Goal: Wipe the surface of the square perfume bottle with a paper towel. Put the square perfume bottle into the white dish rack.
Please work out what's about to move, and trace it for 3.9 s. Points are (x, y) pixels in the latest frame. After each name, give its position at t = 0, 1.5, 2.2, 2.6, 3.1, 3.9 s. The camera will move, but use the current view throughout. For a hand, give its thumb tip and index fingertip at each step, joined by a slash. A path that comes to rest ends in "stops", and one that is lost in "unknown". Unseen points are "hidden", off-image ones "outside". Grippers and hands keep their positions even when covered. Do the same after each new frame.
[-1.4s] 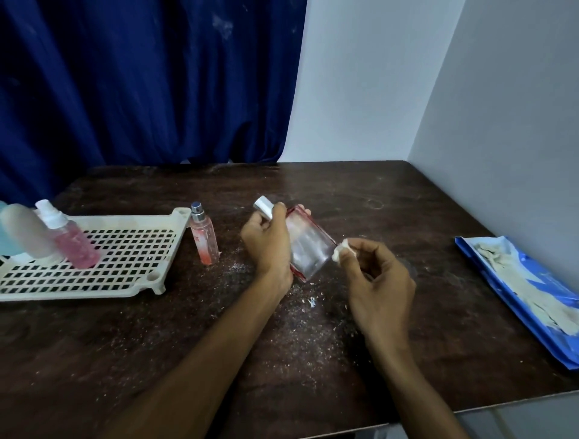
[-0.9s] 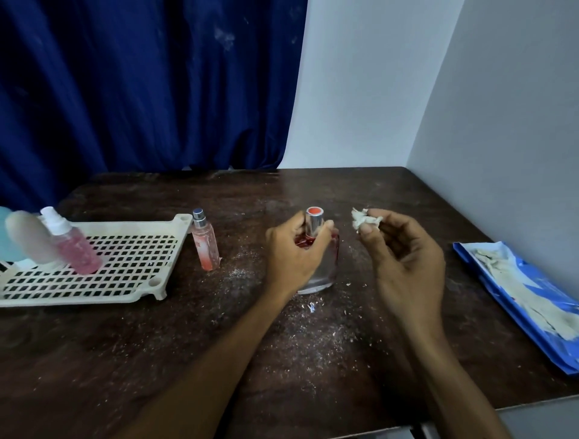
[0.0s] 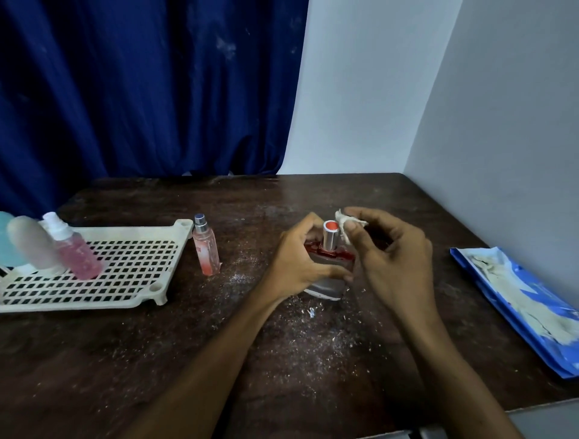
square red-edged glass perfume bottle: (329, 265) (331, 266) (337, 267) (334, 270) (251, 257) (104, 244)
crumpled white paper towel: (347, 223) (354, 235) (365, 241) (373, 278) (329, 277) (294, 289)
left hand: (352, 273)/(330, 236) (344, 269)/(344, 252) (350, 280)/(325, 249) (331, 290)/(322, 258) (265, 273)/(231, 248) (121, 249)/(90, 251)
right hand: (352, 221)/(347, 208) (354, 231)/(349, 220) (365, 236)/(359, 227) (376, 272)/(377, 264) (331, 272)/(333, 262) (298, 283)/(296, 273)

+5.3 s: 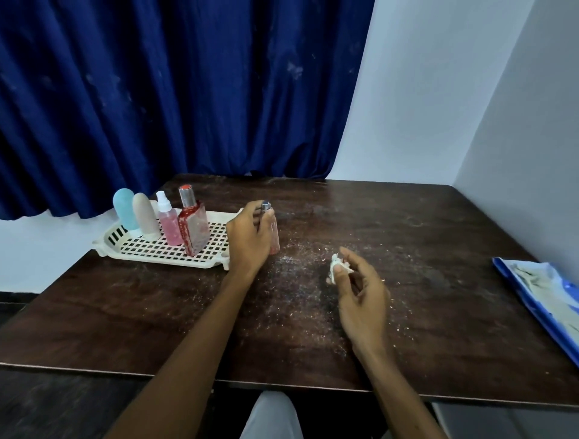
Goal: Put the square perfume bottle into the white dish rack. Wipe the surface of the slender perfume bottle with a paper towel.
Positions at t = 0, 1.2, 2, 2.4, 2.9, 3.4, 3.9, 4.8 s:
crumpled white paper towel: (337, 267) (368, 218) (368, 219) (368, 219) (366, 222) (373, 218) (367, 220) (368, 227)
slender pink perfume bottle: (271, 230) (353, 238) stops
left hand: (269, 208)/(265, 201) (349, 212)/(353, 209) (353, 211)/(358, 208) (356, 211)/(360, 208) (356, 211)/(360, 208) (358, 211)/(362, 208) (357, 211)/(362, 208) (354, 208)/(365, 209)
right hand: (338, 264)/(341, 246) (364, 218)/(364, 210) (366, 219)/(367, 207) (366, 220)/(367, 208) (363, 222)/(365, 210) (371, 219)/(372, 209) (367, 220)/(367, 210) (364, 226)/(365, 212)

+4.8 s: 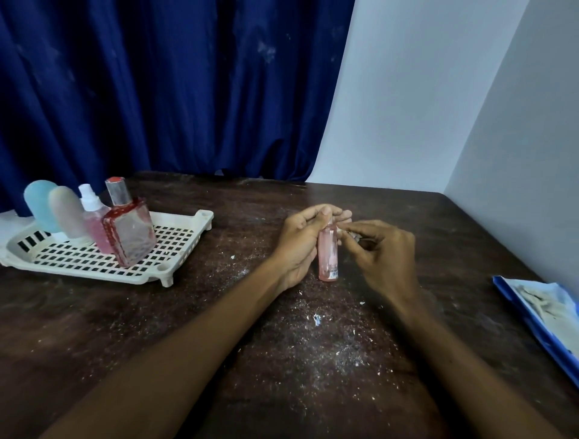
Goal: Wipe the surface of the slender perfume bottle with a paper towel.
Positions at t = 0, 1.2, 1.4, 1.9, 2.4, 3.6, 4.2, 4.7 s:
right hand: (342, 234)/(343, 216) (332, 237)/(332, 212) (333, 235)/(331, 215) (341, 232)/(332, 218) (335, 241)/(328, 227) (347, 232)/(343, 219) (341, 237)/(335, 220) (340, 235)/(334, 221)

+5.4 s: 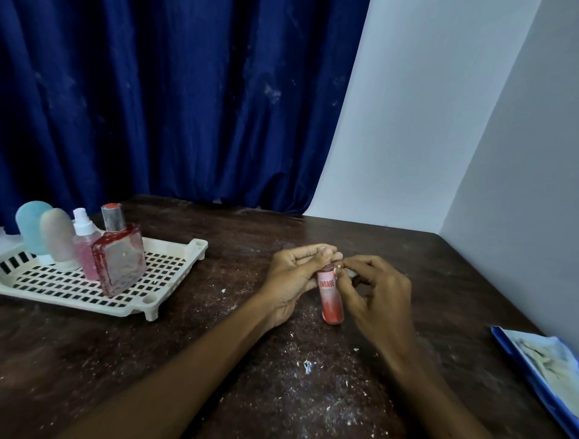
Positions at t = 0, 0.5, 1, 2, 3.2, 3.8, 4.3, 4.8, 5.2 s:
crumpled white paper towel: (347, 272) (350, 269) (353, 267) (339, 274) (341, 278) (337, 277) (344, 279) (341, 275) (343, 281)
left hand: (331, 251)/(336, 249) (337, 252)/(339, 248) (337, 254)/(339, 248) (321, 253)/(331, 248) (328, 255)/(331, 247) (321, 252)/(331, 248) (319, 250)/(335, 250) (319, 251)/(335, 250) (324, 255)/(334, 249)
right hand: (342, 273)/(337, 262) (344, 270)/(341, 258) (344, 267)/(342, 255) (334, 274)/(332, 263) (330, 279)/(330, 266) (330, 278)/(328, 266) (340, 277)/(332, 266) (336, 277)/(333, 264) (333, 282)/(330, 270)

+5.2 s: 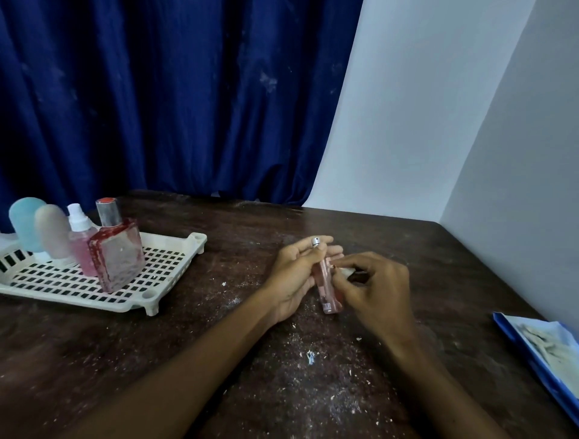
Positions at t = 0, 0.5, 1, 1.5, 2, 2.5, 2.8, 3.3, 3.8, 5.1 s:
right hand: (334, 273)/(331, 260) (339, 272)/(333, 260) (327, 272)/(324, 259) (332, 269)/(326, 255) (337, 270)/(336, 254) (339, 263)/(336, 242) (338, 272)/(334, 257) (336, 266)/(329, 250) (336, 261)/(333, 237) (343, 268)/(336, 251)

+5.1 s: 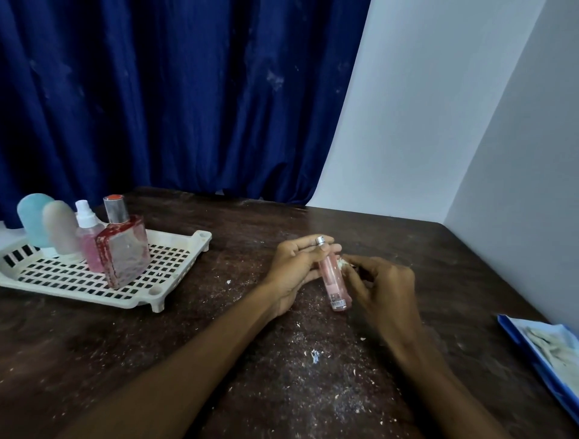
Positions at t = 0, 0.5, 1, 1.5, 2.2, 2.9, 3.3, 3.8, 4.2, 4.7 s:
crumpled white paper towel: (345, 264) (330, 266) (347, 266) (343, 267) (339, 271) (335, 273) (329, 269) (327, 277) (331, 294) (337, 265)
slender pink perfume bottle: (333, 278) (331, 280) (334, 280) (329, 279) (321, 281) (319, 277) (318, 281) (310, 277) (309, 275) (322, 276)
left hand: (327, 248)/(333, 240) (325, 248)/(334, 242) (327, 246)/(336, 239) (322, 243)/(327, 230) (319, 245)/(323, 228) (315, 234)/(319, 231) (322, 238)/(328, 241) (319, 236)/(322, 237) (314, 236)/(318, 237) (331, 242)/(334, 233)
right hand: (347, 268)/(341, 251) (331, 269)/(329, 254) (347, 266)/(342, 256) (339, 268)/(337, 252) (333, 274)/(330, 257) (330, 275)/(326, 260) (326, 272)/(322, 254) (323, 283)/(318, 266) (325, 300)/(319, 286) (332, 270)/(330, 252)

